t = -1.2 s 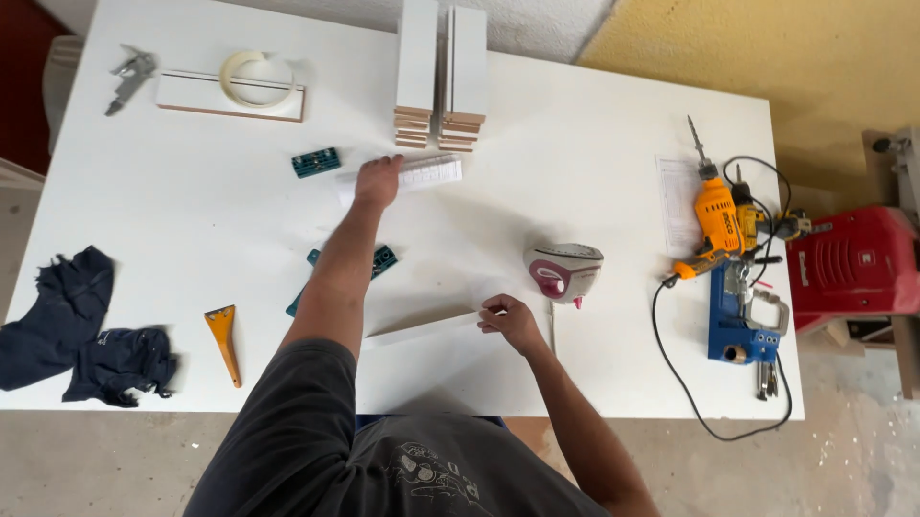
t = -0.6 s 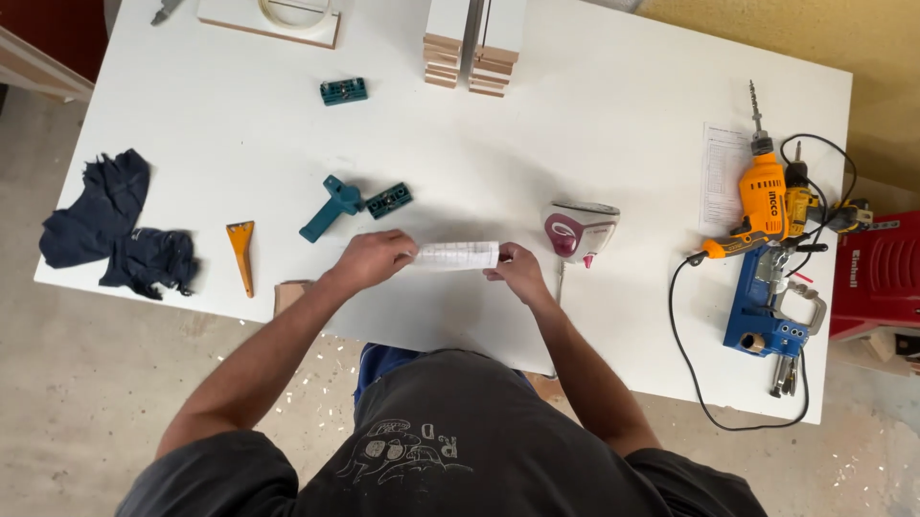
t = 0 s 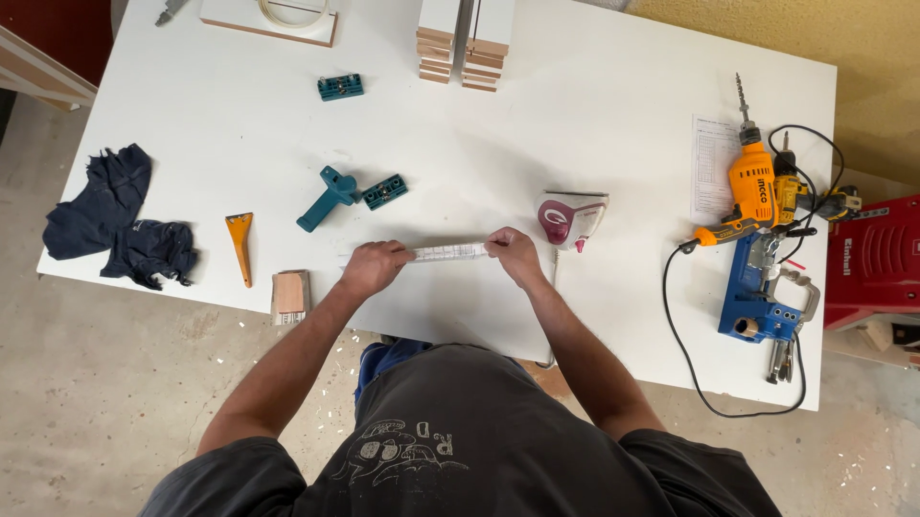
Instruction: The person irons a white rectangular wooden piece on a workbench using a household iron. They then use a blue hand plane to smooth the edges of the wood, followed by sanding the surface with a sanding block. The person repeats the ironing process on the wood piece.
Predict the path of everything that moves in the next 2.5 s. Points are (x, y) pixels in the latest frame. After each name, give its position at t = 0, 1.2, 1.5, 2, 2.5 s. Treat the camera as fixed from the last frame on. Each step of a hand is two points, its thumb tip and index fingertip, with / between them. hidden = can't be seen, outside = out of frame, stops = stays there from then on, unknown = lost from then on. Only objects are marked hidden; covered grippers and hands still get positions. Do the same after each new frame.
white and maroon household iron: (571, 218) (571, 218) (571, 218) (570, 220) (517, 236)
left hand: (404, 260)/(407, 262) (402, 271)/(409, 256) (427, 266)/(440, 255) stops
right hand: (487, 246)/(487, 243) (477, 256)/(474, 252) (476, 255)/(473, 252) (551, 249)/(575, 239) (513, 239)/(539, 236)

